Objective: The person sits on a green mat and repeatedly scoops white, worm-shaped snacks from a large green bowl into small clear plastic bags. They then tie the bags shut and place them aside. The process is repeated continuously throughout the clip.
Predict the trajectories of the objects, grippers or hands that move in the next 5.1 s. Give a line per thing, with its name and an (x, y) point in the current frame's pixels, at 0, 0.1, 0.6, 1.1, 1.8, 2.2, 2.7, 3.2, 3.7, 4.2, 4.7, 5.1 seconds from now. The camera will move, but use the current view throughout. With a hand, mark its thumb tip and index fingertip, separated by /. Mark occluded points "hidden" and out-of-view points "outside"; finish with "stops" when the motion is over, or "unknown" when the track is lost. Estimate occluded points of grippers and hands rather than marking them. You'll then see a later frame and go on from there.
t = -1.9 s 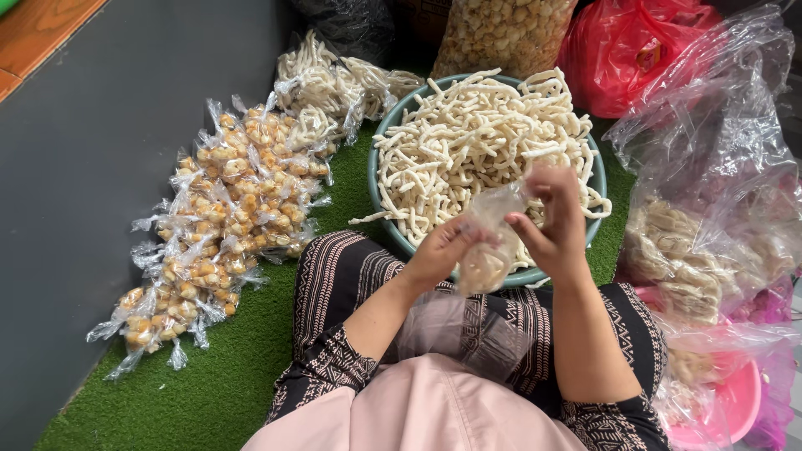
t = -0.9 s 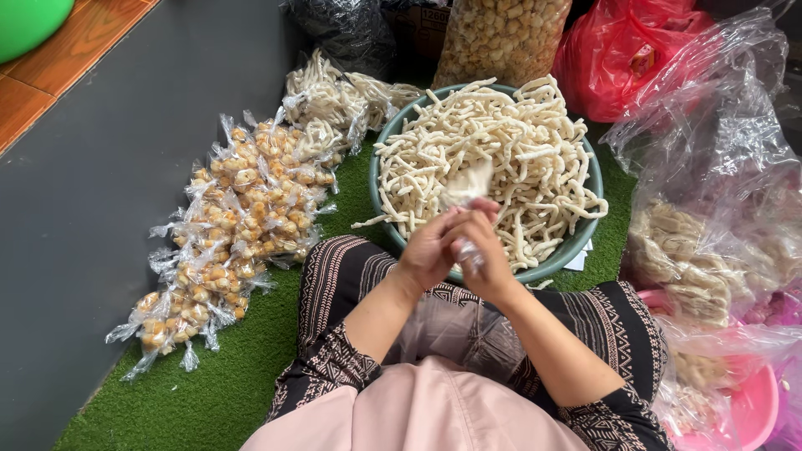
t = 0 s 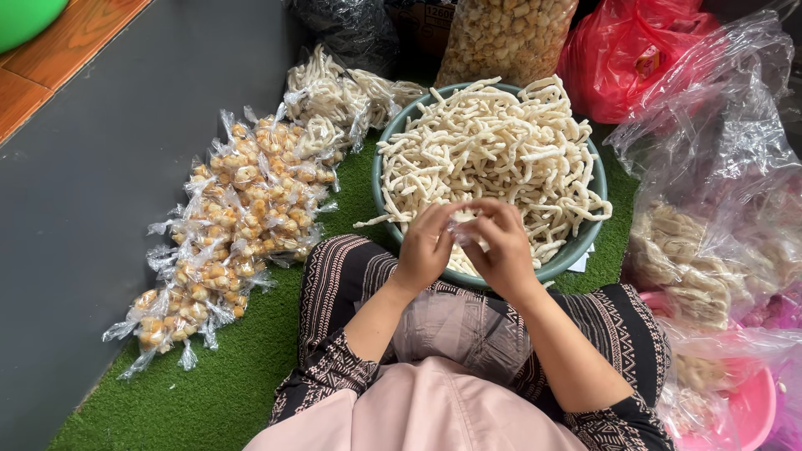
small clear plastic bag of white snacks: (462, 244) (463, 246) (464, 251) (464, 250) (464, 243) (458, 239) (435, 236) (460, 207) (285, 100) stops
small clear plastic bag: hidden hidden hidden hidden hidden hidden hidden hidden (408, 274) (429, 247) (490, 236) (574, 215)
stack of empty clear plastic bags: (454, 331) (454, 331) (454, 331) (454, 331) (454, 331) (454, 331) (454, 331) (454, 331) (440, 324) (448, 326) (448, 326) (470, 340)
left hand: (451, 228)/(465, 207) (453, 232)/(457, 208) (466, 241)/(455, 226) (456, 231)/(462, 216) (463, 225)/(452, 208) (449, 224)/(448, 218) (425, 213)/(422, 220) (462, 235)/(460, 223) (364, 168)/(354, 131) (437, 210)/(423, 173) (456, 254)/(469, 230) (471, 323)/(501, 321)
right hand: (466, 237)/(467, 231) (466, 237)/(467, 231) (464, 227)/(456, 220) (460, 234)/(455, 225) (471, 225)/(470, 218) (466, 224)/(469, 200) (442, 244)/(452, 239) (503, 196)/(495, 181) (411, 277)/(418, 236) (451, 236)/(444, 231) (526, 189)/(532, 194) (660, 166)/(654, 175)

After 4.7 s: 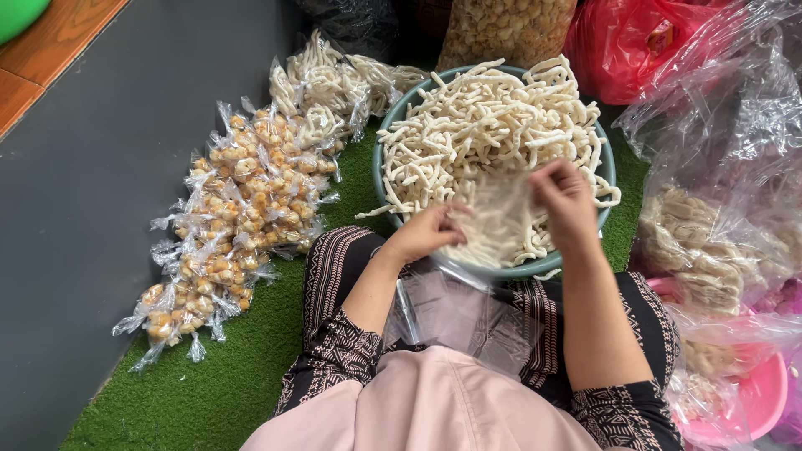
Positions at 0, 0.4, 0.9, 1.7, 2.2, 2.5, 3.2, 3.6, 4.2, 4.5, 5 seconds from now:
small clear plastic bag: (495, 223) (581, 200) (565, 172) (537, 170) (556, 205) (545, 205) (513, 215) (492, 233) (473, 226) (494, 208) (485, 214)
stack of empty clear plastic bags: (459, 317) (475, 328) stops
left hand: (461, 242)/(474, 217) (477, 311)/(507, 308) (496, 229)/(480, 192) (470, 189)/(470, 193) (487, 219)/(484, 222) (486, 223)/(484, 224) (480, 221)/(468, 227) (474, 212)/(469, 220) (457, 201)/(460, 208) (483, 226)/(473, 209) (476, 224)/(476, 201)
right hand: (532, 175)/(538, 179) (672, 148)/(665, 158) (631, 156)/(628, 159) (600, 156)/(618, 150) (484, 226)/(490, 189) (500, 208)/(504, 202) (466, 236)/(476, 230) (486, 204)/(487, 213) (482, 214)/(494, 222) (492, 203)/(498, 192) (493, 214)/(494, 185)

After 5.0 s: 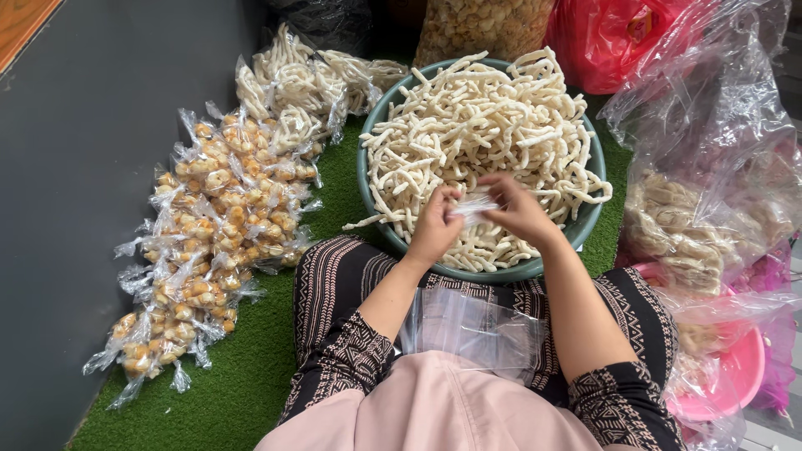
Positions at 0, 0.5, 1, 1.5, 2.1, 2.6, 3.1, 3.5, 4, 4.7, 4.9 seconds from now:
small clear plastic bag: (470, 208) (452, 208) (466, 215) (468, 219) (478, 225) (475, 233) (464, 232) (470, 227) (465, 225) (475, 226) (475, 229)
white worm-shaped snack: hidden (514, 173) (469, 196) hidden hidden hidden hidden hidden hidden hidden hidden
white worm-shaped snack: hidden hidden hidden hidden (507, 224) (509, 181) hidden hidden hidden hidden hidden
long white worm-shaped snack: hidden hidden hidden hidden hidden hidden hidden hidden hidden (497, 179) (487, 209)
left hand: (462, 218)/(460, 195) (437, 200)/(449, 191) (451, 201)/(461, 194) (460, 205)/(471, 199) (469, 221)/(473, 206) (462, 212)/(467, 215) (455, 206)/(463, 211) stops
right hand: (479, 207)/(478, 178) (497, 175)/(502, 163) (476, 196)/(481, 186) (463, 207)/(477, 186) (502, 229)/(504, 220) (506, 194)/(517, 153) (465, 233)/(453, 211) (498, 193)/(492, 184) (516, 191)/(513, 184) (517, 197)/(517, 193) (519, 216)/(522, 207)

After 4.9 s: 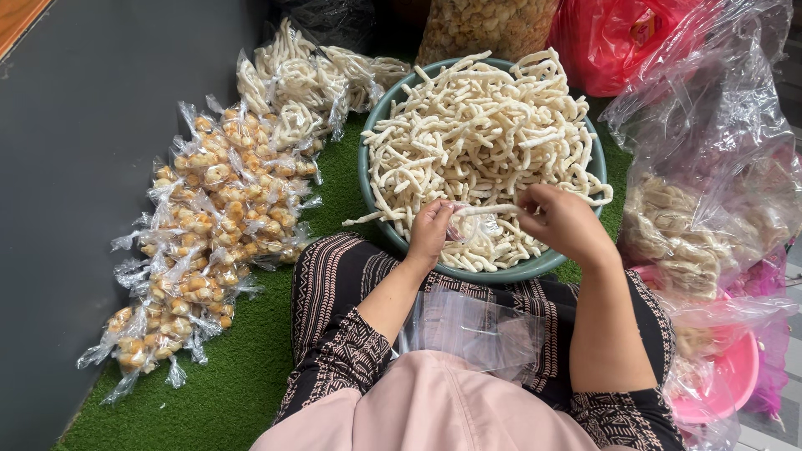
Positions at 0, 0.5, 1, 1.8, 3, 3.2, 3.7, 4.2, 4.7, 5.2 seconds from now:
small clear plastic bag: (474, 229) (478, 235) (474, 244) (454, 231) (471, 232) (472, 230) (472, 230) (461, 231) (461, 235) (472, 233)
long white worm-shaped snack: hidden hidden hidden hidden hidden hidden (511, 193) (451, 227) hidden hidden
left hand: (452, 203)/(460, 207) (466, 213)/(474, 210) (478, 229)/(484, 219) (454, 211)/(454, 193) (463, 215)/(458, 216) (463, 212)/(458, 217) (460, 206)/(461, 212) stops
right hand: (519, 216)/(522, 208) (509, 220)/(515, 221) (477, 235)/(478, 221) (454, 228)/(446, 209) (504, 188)/(501, 161) (510, 179)/(518, 165) (544, 186)/(538, 179) (469, 240)/(460, 226) (470, 237)/(465, 229) (489, 208)/(486, 202)

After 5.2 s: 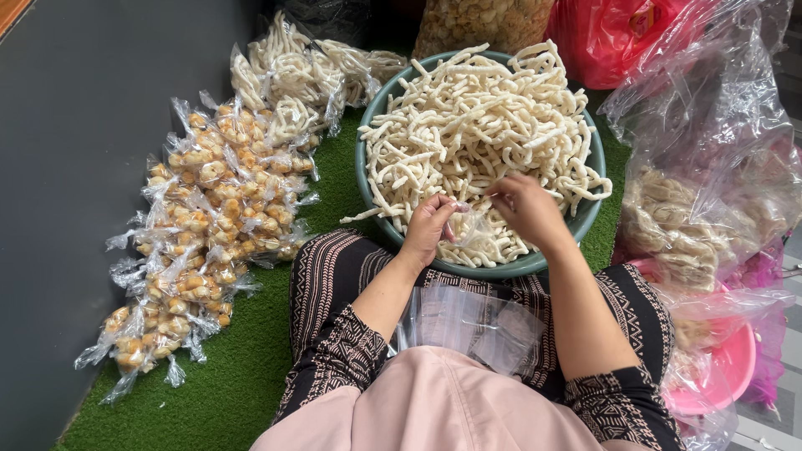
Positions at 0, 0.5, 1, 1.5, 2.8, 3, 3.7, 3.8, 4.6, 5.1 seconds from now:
small clear plastic bag: (470, 228) (468, 223) (467, 226) (469, 224) (472, 226) (472, 225) (462, 222) (463, 224) (545, 161) (491, 210)
curled white worm-shaped snack: hidden hidden hidden hidden (512, 179) (486, 191) (464, 212) hidden hidden hidden
left hand: (454, 203)/(457, 208) (455, 199)/(458, 204) (459, 202)/(463, 203) (456, 202)/(461, 204) (455, 202)/(460, 203) (455, 202)/(459, 204) (456, 202)/(460, 204) (459, 202)/(462, 203) (459, 201)/(457, 182) (482, 245)/(485, 209)
right hand: (487, 203)/(484, 196) (508, 208)/(500, 203) (478, 220)/(476, 208) (510, 184)/(516, 175) (526, 182)/(521, 158) (499, 201)/(490, 179) (465, 239)/(465, 231) (457, 242)/(465, 233) (555, 170)/(555, 152) (520, 182)/(510, 179)

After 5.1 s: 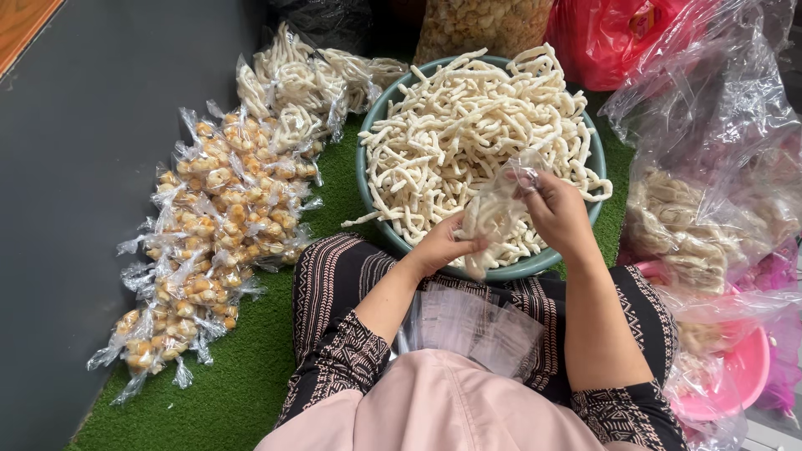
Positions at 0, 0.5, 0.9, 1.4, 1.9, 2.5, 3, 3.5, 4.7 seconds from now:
small clear plastic bag: (495, 213) (494, 207) (481, 205) (480, 192) (489, 197) (546, 214) (499, 219) (446, 190) (447, 189)
left hand: (486, 248)/(489, 213) (474, 233)/(474, 196) (451, 215)/(449, 180) (441, 197)/(443, 197) (452, 206)/(459, 201) (461, 212)/(463, 188) (487, 255)/(497, 233) (439, 207)/(458, 194) (457, 209)/(456, 182)
right hand: (523, 185)/(513, 182) (522, 191)/(512, 182) (502, 209)/(504, 193) (510, 203)/(507, 188) (531, 183)/(522, 163) (544, 201)/(540, 196) (525, 195)/(520, 165) (509, 200)/(512, 180) (488, 173)/(491, 165)

